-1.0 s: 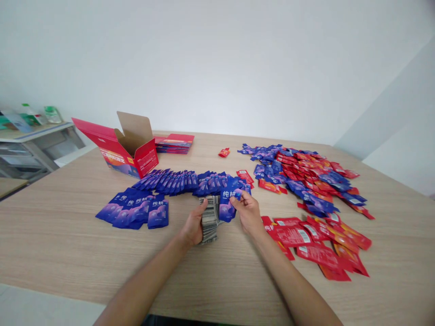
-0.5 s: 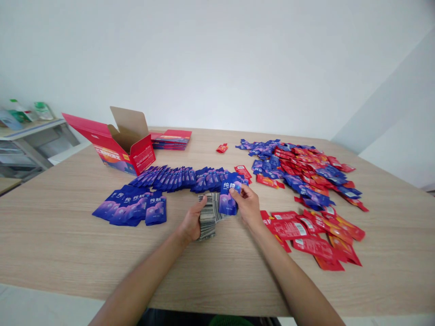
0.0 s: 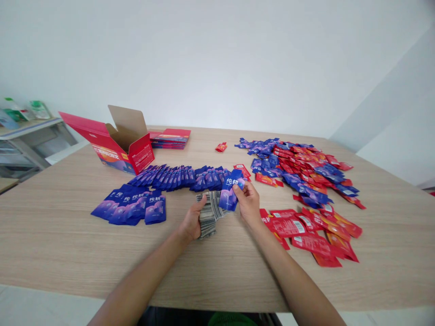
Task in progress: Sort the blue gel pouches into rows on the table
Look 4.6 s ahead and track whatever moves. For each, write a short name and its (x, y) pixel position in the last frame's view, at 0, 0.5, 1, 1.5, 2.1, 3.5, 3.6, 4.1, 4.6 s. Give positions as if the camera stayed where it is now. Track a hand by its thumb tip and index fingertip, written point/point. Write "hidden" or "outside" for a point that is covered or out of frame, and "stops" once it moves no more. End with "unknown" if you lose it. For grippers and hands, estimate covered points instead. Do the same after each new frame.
blue gel pouch: (230, 193) (231, 193) (236, 188) (217, 211) (217, 206) (198, 227) (200, 224) (235, 185) (235, 183)
gray striped cloth: (209, 212) (209, 213) (212, 211) (203, 207) (203, 213) (202, 206) (202, 206) (207, 209) (210, 212)
left hand: (207, 197)/(219, 201) (207, 197)/(220, 199) (205, 195)/(220, 197) (191, 191)/(209, 189) (190, 192)/(208, 189) unknown
right hand: (234, 185)/(236, 185) (233, 185)/(238, 186) (234, 191)/(239, 188) (211, 210)/(211, 206) (215, 207)/(212, 204) (210, 225)/(201, 224) (208, 226)/(203, 225) (237, 185)/(233, 187) (236, 185)/(233, 186)

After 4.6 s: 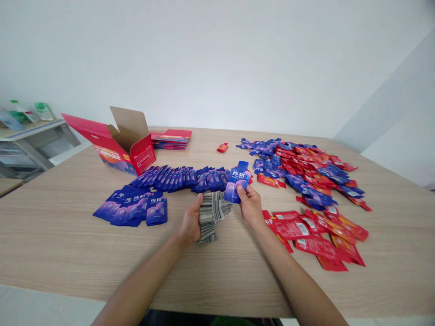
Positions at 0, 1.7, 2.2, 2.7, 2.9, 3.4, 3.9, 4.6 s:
blue gel pouch: (237, 184) (237, 192) (236, 191) (231, 193) (230, 195) (229, 193) (230, 194) (234, 198)
gray striped cloth: (211, 214) (222, 214) (216, 219) (216, 223) (215, 225) (215, 222) (216, 224) (214, 216)
left hand: (203, 194)/(220, 194) (228, 223)/(223, 195) (213, 208)/(217, 196) (216, 206)/(219, 197) (216, 205)/(219, 197) (211, 200)/(215, 207) (212, 203)/(219, 199) (206, 195)/(217, 203)
right hand: (238, 186)/(235, 187) (234, 190)/(231, 197) (235, 192)/(232, 193) (231, 193)/(227, 194) (230, 195)/(226, 195) (228, 193)/(228, 200) (246, 188)/(226, 190) (244, 189)/(228, 186)

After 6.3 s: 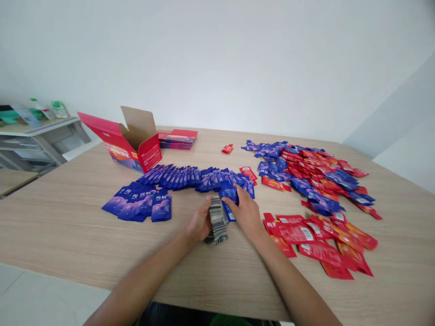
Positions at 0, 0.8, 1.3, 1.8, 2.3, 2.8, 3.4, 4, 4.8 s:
blue gel pouch: (229, 202) (227, 198) (220, 192) (225, 195) (229, 195) (224, 191) (226, 190) (230, 189) (235, 186)
left hand: (210, 196)/(224, 201) (230, 212)/(227, 214) (224, 204)/(225, 204) (226, 208)/(227, 209) (229, 211)/(225, 212) (221, 203)/(220, 208) (222, 203)/(220, 208) (222, 201)/(222, 206) (210, 197)/(220, 198)
right hand: (223, 197)/(232, 185) (235, 192)/(233, 198) (222, 200)/(225, 200) (222, 200)/(224, 199) (226, 195)/(227, 198) (217, 205)/(220, 202) (222, 199)/(223, 201) (226, 195)/(228, 198) (233, 190)/(234, 193)

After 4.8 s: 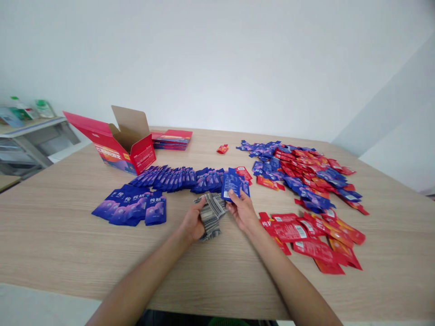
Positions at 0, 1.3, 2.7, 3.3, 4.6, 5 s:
blue gel pouch: (231, 187) (198, 210) (199, 209) (223, 200) (216, 196) (200, 184)
gray striped cloth: (212, 215) (209, 198) (206, 198) (200, 209) (219, 230) (219, 230)
left hand: (207, 199)/(216, 199) (175, 192)/(203, 189) (192, 188)/(206, 189) (190, 187)/(205, 186) (221, 205)/(221, 207) (207, 192)/(202, 198)
right hand: (229, 191)/(230, 194) (208, 228)/(200, 206) (212, 231)/(194, 209) (227, 205)/(220, 191) (219, 197)/(217, 190) (244, 191)/(242, 190)

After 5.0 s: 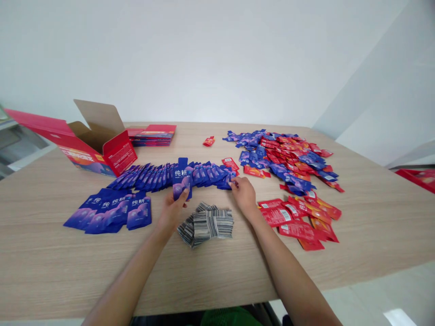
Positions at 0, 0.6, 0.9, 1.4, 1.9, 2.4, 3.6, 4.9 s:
blue gel pouch: (182, 181) (171, 182) (165, 182) (159, 197) (161, 204) (156, 209) stops
gray striped cloth: (207, 225) (207, 225) (207, 225) (207, 225) (207, 225) (212, 225) (208, 219) (193, 219)
blue gel pouch: (227, 181) (227, 181) (227, 181) (227, 181) (227, 181) (227, 181) (230, 165) (201, 183)
right hand: (231, 183)/(229, 182) (228, 186)/(229, 181) (228, 183)/(230, 181) (227, 184)/(227, 188) (223, 186)/(227, 182) (226, 186)/(224, 185) (239, 173)/(239, 171) (201, 200)/(208, 203)

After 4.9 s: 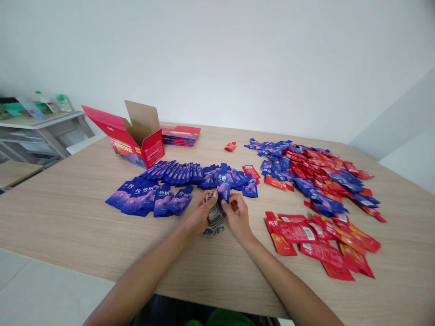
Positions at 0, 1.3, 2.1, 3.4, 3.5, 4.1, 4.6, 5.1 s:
gray striped cloth: (215, 216) (215, 213) (215, 217) (213, 210) (213, 210) (209, 218) (209, 217) (205, 212)
blue gel pouch: (224, 185) (235, 189) (235, 191) (239, 189) (236, 188) (209, 206) (212, 206) (222, 206)
left hand: (218, 195)/(215, 196) (228, 204)/(225, 191) (225, 203)/(220, 187) (201, 189)/(218, 190) (200, 188)/(218, 190) (198, 185)/(218, 189) (195, 185)/(214, 184) (194, 183)/(214, 183)
right hand: (223, 200)/(228, 204) (238, 189)/(228, 191) (240, 190)/(230, 191) (234, 194)/(233, 183) (230, 196)/(230, 184) (210, 220)/(205, 201) (214, 219)/(209, 204) (228, 198)/(225, 207)

